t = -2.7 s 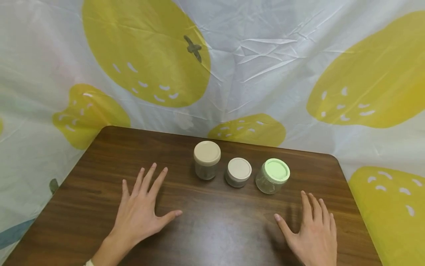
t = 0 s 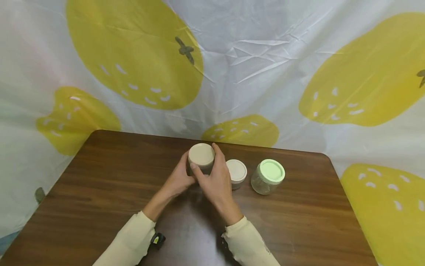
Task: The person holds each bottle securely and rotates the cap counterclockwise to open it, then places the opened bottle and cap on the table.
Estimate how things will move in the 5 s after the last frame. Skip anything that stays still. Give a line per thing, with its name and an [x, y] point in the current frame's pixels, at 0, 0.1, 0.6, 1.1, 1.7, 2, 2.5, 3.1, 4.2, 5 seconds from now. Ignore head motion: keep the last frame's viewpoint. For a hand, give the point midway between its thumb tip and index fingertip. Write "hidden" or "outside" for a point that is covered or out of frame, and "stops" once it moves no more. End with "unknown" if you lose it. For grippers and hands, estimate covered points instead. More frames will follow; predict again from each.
tall clear jar: [201, 170] [200, 170] [200, 169] [203, 168] [206, 186] [210, 196] [211, 213] [214, 212] [214, 212] [215, 218]
beige jar lid: [201, 155] [201, 155] [201, 155] [204, 152] [215, 173] [224, 186] [226, 206] [229, 207] [230, 207] [231, 216]
left hand: [200, 160] [202, 160] [205, 158] [207, 156] [216, 173] [221, 184] [222, 202] [225, 205] [226, 207] [227, 215]
right hand: [207, 152] [207, 152] [206, 152] [209, 151] [217, 172] [227, 183] [225, 199] [228, 199] [228, 202] [226, 208]

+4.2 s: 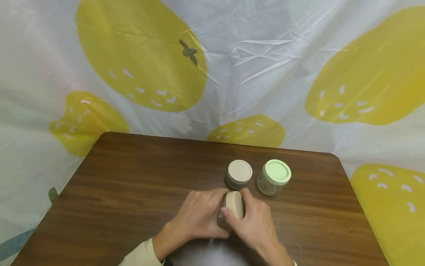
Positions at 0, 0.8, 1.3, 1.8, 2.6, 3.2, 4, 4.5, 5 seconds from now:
tall clear jar: [218, 211] [219, 218] [219, 219] [220, 218] [218, 222] [217, 222] [220, 220] [218, 216] [215, 217]
beige jar lid: [234, 207] [235, 215] [235, 217] [236, 212] [234, 219] [235, 218] [236, 218] [234, 213] [232, 213]
left hand: [230, 207] [231, 215] [230, 216] [232, 214] [230, 218] [227, 217] [229, 214] [227, 212] [224, 211]
right hand: [231, 201] [230, 208] [229, 206] [236, 195] [235, 211] [231, 211] [244, 212] [236, 212] [232, 208]

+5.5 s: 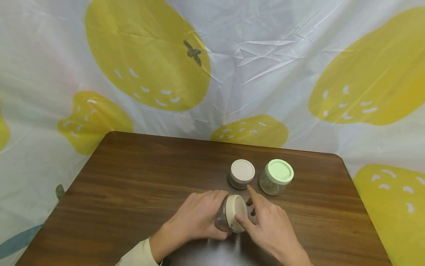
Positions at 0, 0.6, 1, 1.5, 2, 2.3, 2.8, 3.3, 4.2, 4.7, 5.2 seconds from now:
tall clear jar: [220, 216] [221, 218] [220, 216] [219, 217] [218, 217] [219, 217] [220, 215] [216, 199] [208, 166] [206, 160] [205, 158]
beige jar lid: [236, 213] [237, 216] [235, 213] [235, 214] [234, 214] [235, 214] [236, 213] [240, 202] [219, 193] [211, 190] [204, 187]
left hand: [229, 211] [229, 212] [227, 211] [227, 211] [226, 210] [227, 211] [227, 209] [222, 195] [214, 161] [212, 154] [210, 153]
right hand: [241, 198] [242, 210] [236, 209] [233, 209] [233, 209] [234, 201] [231, 203] [237, 196] [221, 192] [215, 187] [210, 183]

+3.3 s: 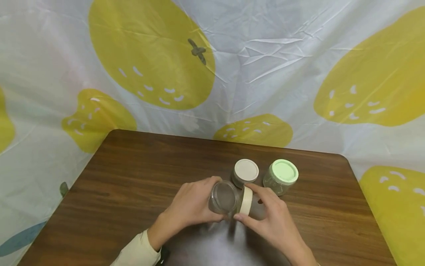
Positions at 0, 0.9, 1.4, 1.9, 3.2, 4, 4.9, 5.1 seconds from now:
tall clear jar: [219, 199] [212, 166] [210, 159] stops
beige jar lid: [245, 203] [223, 194] [215, 190] [208, 187] [203, 195] [199, 197] stops
left hand: [225, 195] [218, 160] [215, 154] [214, 152] [212, 155] [212, 155] [216, 157] [223, 164]
right hand: [241, 196] [224, 192] [218, 187] [214, 183] [210, 195] [210, 198] [242, 194] [249, 187]

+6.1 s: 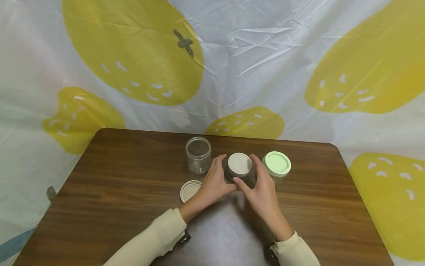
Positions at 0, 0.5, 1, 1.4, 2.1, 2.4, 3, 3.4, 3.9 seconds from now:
short clear jar: [237, 175] [236, 174] [236, 175] [236, 175] [236, 181] [235, 188] [225, 208] [227, 212] [227, 211]
off-white jar lid: [240, 163] [239, 163] [239, 164] [238, 164] [245, 174] [245, 184] [233, 204] stops
left hand: [235, 167] [234, 164] [234, 165] [233, 165] [241, 173] [243, 182] [235, 201] [236, 207] [236, 205]
right hand: [245, 165] [238, 160] [240, 161] [239, 160] [242, 169] [241, 178] [230, 194] [235, 201] [235, 201]

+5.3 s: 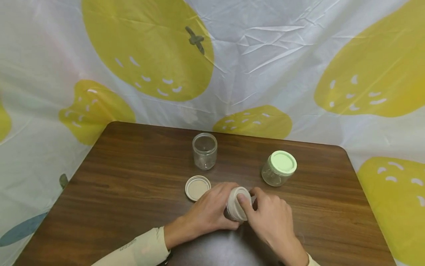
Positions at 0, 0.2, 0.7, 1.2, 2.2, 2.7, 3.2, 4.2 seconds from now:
right hand: [245, 192] [244, 194] [240, 199] [238, 194] [239, 190] [246, 201] [243, 201] [237, 192]

